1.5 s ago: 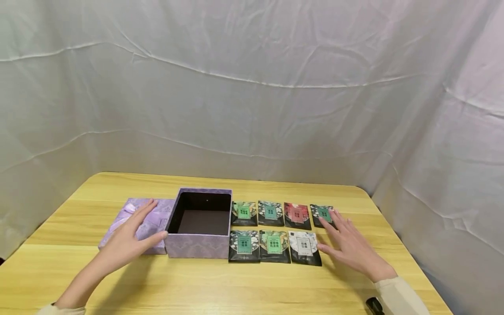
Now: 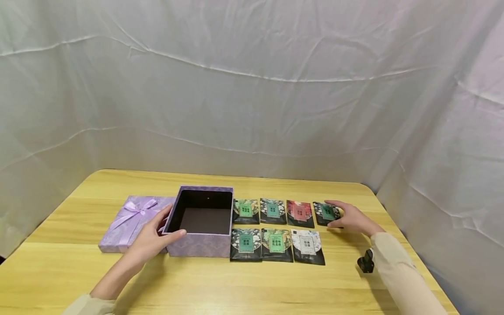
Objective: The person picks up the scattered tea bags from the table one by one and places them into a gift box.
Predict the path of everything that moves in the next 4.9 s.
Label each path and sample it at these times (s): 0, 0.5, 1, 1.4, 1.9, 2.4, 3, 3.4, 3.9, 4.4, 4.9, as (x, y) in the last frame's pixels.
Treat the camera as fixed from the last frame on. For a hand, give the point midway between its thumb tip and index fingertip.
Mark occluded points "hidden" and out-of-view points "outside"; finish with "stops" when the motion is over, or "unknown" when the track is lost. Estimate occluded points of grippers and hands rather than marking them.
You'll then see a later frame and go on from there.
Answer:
dark green tea bag: (327, 214) (328, 214) (329, 212) (330, 214) (326, 208) (313, 208) (298, 209) (283, 218) (267, 220) (250, 220) (235, 219)
right hand: (327, 213) (329, 215) (330, 216) (329, 215) (326, 208) (313, 209) (298, 210) (283, 217) (268, 220) (250, 221) (234, 218)

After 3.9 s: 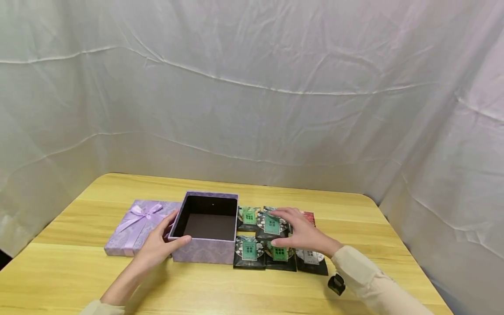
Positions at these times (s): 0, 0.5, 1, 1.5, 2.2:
dark green tea bag: (272, 227) (256, 226) (242, 224) (227, 214) (208, 210)
right hand: (272, 227) (255, 227) (239, 224) (224, 214) (206, 210)

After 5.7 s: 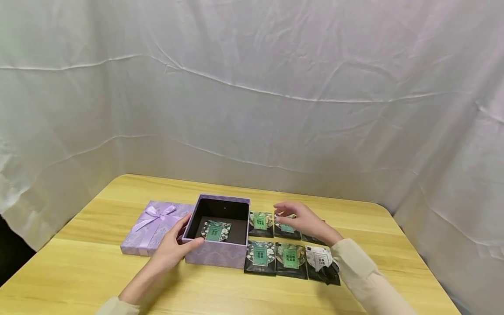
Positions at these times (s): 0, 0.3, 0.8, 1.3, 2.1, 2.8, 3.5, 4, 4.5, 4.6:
white and black tea bag: (322, 262) (322, 262) (322, 262) (322, 262) (322, 264) (323, 261) (319, 254) (313, 251) (308, 249) (307, 248)
right hand: (276, 212) (287, 223) (305, 242) (320, 255) (326, 267) (325, 262) (322, 255) (315, 251) (312, 249) (310, 249)

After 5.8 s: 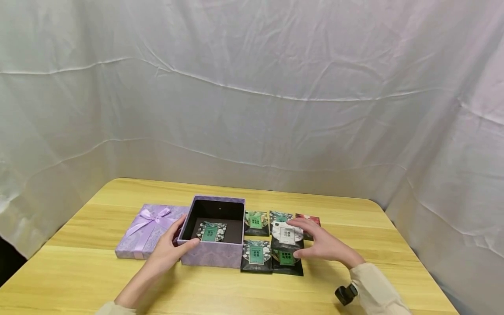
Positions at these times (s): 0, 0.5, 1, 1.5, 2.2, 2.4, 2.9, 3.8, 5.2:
white and black tea bag: (287, 237) (280, 229) (272, 222) (256, 219) (236, 214) (229, 215) (221, 214) (211, 221) (220, 232)
right hand: (291, 237) (284, 230) (276, 224) (260, 220) (239, 214) (232, 215) (223, 215) (213, 219) (224, 210)

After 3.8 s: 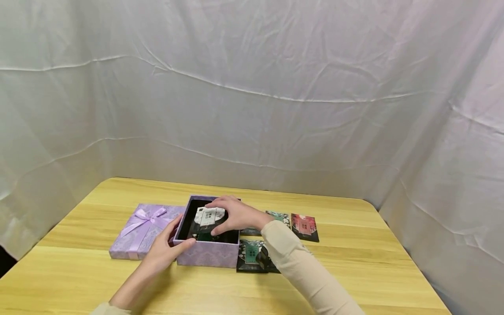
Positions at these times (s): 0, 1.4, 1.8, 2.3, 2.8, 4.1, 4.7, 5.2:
white and black tea bag: (208, 220) (216, 232) stops
right hand: (210, 219) (221, 210) (245, 208) (272, 212) (292, 219) (305, 229) stops

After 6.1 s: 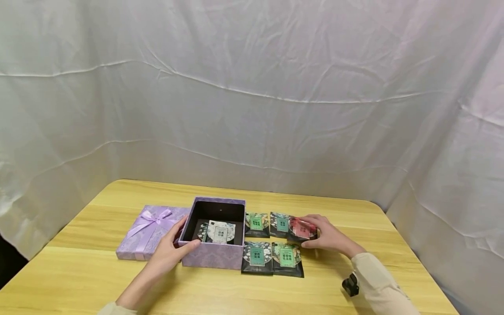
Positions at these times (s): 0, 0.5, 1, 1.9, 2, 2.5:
red and black tea bag: (302, 230) (296, 231) (290, 227) (273, 218) (271, 216) (262, 213)
right hand: (302, 231) (296, 232) (290, 229) (271, 218) (270, 217) (261, 214)

